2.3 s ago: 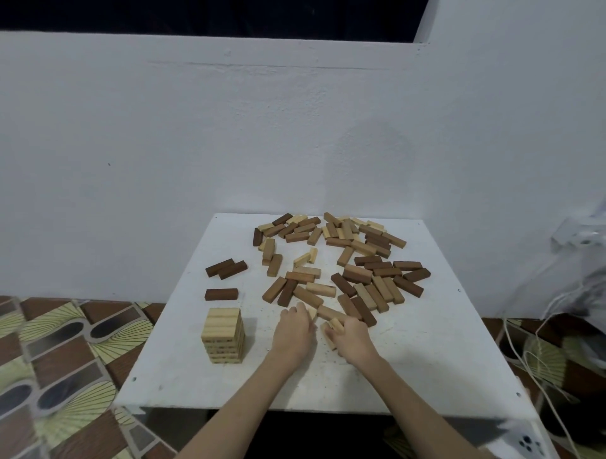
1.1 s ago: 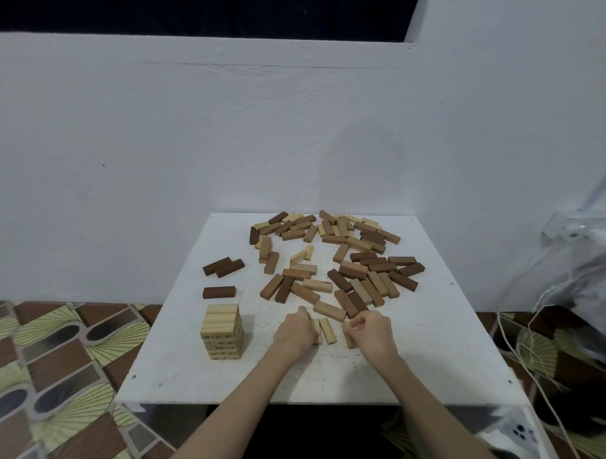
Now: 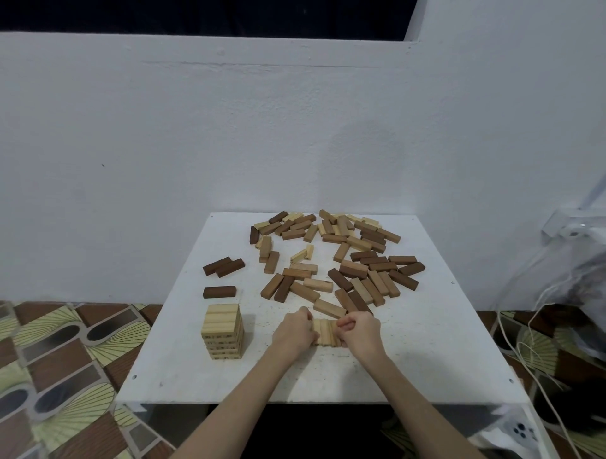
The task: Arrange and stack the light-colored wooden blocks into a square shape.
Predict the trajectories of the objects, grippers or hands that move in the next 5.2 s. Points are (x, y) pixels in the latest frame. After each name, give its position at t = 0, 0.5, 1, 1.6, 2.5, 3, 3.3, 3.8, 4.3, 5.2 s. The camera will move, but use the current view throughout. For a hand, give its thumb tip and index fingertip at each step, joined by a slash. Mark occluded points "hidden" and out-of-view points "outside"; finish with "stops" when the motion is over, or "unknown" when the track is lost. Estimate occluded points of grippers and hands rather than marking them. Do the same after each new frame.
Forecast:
row of three light wooden blocks: (326, 332) (325, 333) (327, 332) (326, 332) (324, 333) (324, 333) (325, 333) (323, 311) (258, 303) (218, 313)
left hand: (315, 329)/(309, 315) (327, 350)/(317, 300) (329, 354)/(322, 304) (328, 352)/(320, 299) (324, 351)/(317, 300) (326, 351)/(318, 304) (329, 351)/(317, 302) (327, 330)/(317, 278) (260, 325)/(253, 265) (217, 331)/(212, 276)
right hand: (339, 331)/(336, 327) (332, 339)/(330, 309) (326, 354)/(318, 305) (324, 349)/(318, 302) (325, 352)/(318, 302) (323, 350)/(318, 302) (321, 353)/(320, 303) (315, 329)/(317, 276) (246, 325)/(254, 262) (201, 332)/(214, 273)

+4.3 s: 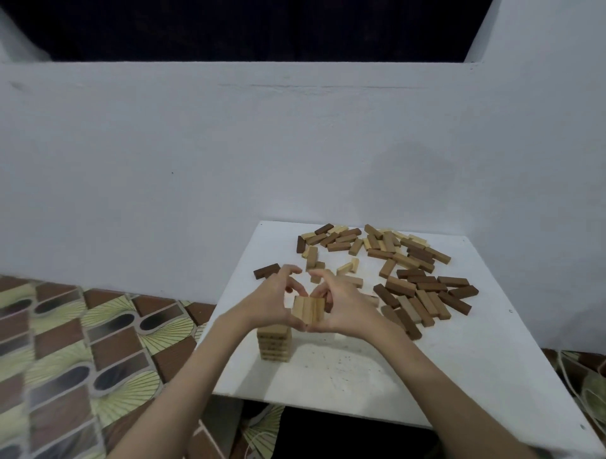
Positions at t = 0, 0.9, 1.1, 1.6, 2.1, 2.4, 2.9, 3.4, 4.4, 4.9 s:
row of three light wooden blocks: (308, 309) (269, 315) stops
left hand: (309, 331)/(303, 272) (267, 332)/(264, 280) (269, 333)/(266, 281) (263, 335)/(262, 273) (268, 342)/(270, 283) (269, 341)/(271, 285) (271, 338)/(273, 282) (271, 338)/(273, 281) (247, 281)/(241, 299) (249, 276)/(244, 310)
right hand: (297, 329)/(305, 270) (255, 331)/(267, 277) (257, 333)/(268, 278) (272, 336)/(279, 271) (266, 341)/(272, 279) (265, 340)/(270, 279) (262, 338)/(267, 277) (261, 339)/(268, 276) (289, 278)/(305, 292) (295, 274)/(304, 308)

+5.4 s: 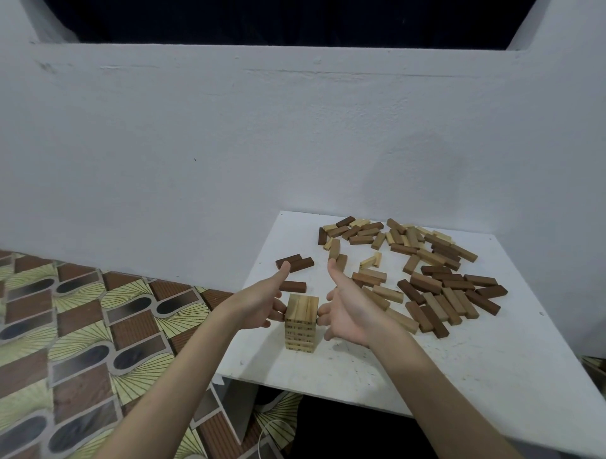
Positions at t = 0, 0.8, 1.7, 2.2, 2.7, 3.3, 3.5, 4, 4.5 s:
light wooden block: (367, 261) (367, 261) (367, 261) (367, 261) (367, 261) (327, 236) (315, 228) (320, 232) (359, 236)
light wooden block: (377, 258) (377, 258) (377, 258) (377, 258) (377, 258) (377, 258) (378, 260) (378, 259) (415, 255)
light wooden block: (328, 244) (328, 244) (328, 244) (328, 244) (328, 244) (331, 242) (332, 242) (334, 240) (381, 241)
left hand: (289, 262)/(278, 294) (288, 254)/(287, 279) (293, 255)/(285, 279) (350, 270)/(350, 268) (367, 268)/(365, 262) (343, 236)/(338, 232) (321, 238)/(309, 233) (337, 238)/(320, 239) (381, 245)/(366, 242)
right hand: (329, 259)/(332, 287) (329, 251)/(334, 277) (330, 254)/(331, 284) (383, 290)/(379, 289) (423, 293)/(416, 289) (400, 267)/(383, 254) (396, 262)/(372, 246) (381, 276)/(385, 264) (400, 250)/(408, 262)

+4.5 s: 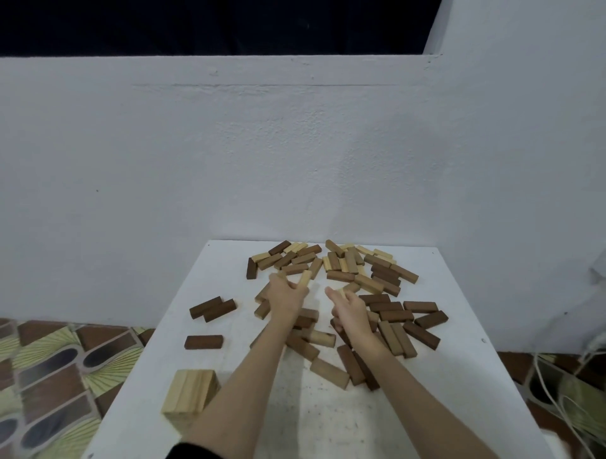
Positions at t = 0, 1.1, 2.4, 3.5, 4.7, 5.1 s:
light wooden block: (281, 274) (307, 414) (315, 413) (308, 407) stops
light wooden block: (342, 294) (319, 431) (319, 424) (308, 419) stops
light wooden block: (304, 279) (308, 368) (312, 401) (309, 395) stops
left hand: (306, 283)/(289, 281) (301, 375)/(303, 365) (314, 443)/(313, 383) (301, 423)/(287, 381) stops
right hand: (327, 288)/(335, 302) (318, 432)/(313, 415) (318, 429)/(328, 386) (328, 421)/(332, 386) (326, 417)/(331, 389) (325, 416)/(333, 389)

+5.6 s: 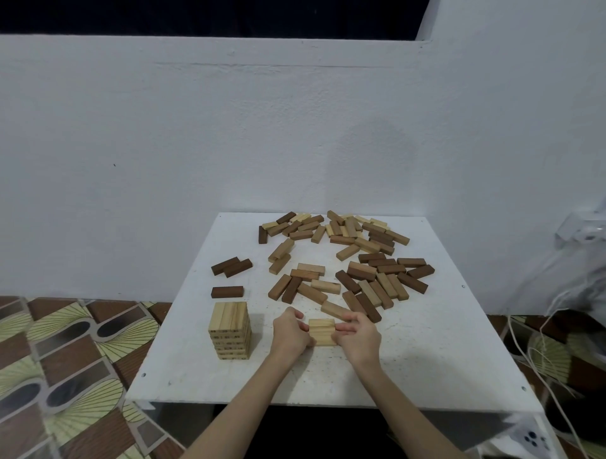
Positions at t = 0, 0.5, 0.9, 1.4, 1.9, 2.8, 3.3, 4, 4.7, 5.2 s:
light wooden block: (322, 332) (321, 332) (322, 332) (320, 314) (277, 298) (227, 312) stops
light wooden block: (323, 342) (322, 342) (323, 342) (320, 324) (277, 308) (226, 323) stops
light wooden block: (322, 324) (321, 323) (322, 324) (320, 305) (277, 287) (228, 302) stops
left hand: (313, 342)/(302, 319) (314, 343)/(303, 320) (314, 342)/(303, 319) (310, 324)/(300, 301) (268, 308)/(257, 283) (213, 326)/(208, 300) (214, 326)/(208, 300) (220, 342)/(222, 267) (223, 337)/(227, 269) (226, 337)/(230, 271)
right hand: (335, 338)/(341, 320) (334, 338)/(339, 319) (334, 340)/(340, 320) (333, 322)/(341, 301) (289, 304)/(299, 283) (239, 318)/(251, 295) (237, 317)/(251, 296) (227, 343)/(232, 263) (228, 335)/(229, 264) (224, 335)/(229, 264)

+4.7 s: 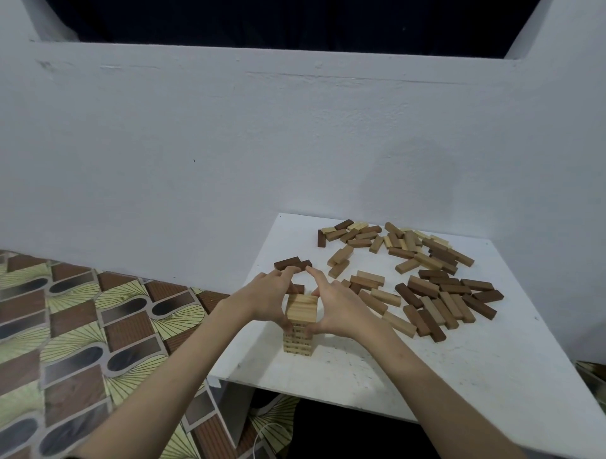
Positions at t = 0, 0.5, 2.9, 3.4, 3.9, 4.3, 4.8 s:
pile of brown wooden blocks: (431, 297) (431, 297) (431, 297) (431, 297) (430, 303) (429, 304) (399, 302)

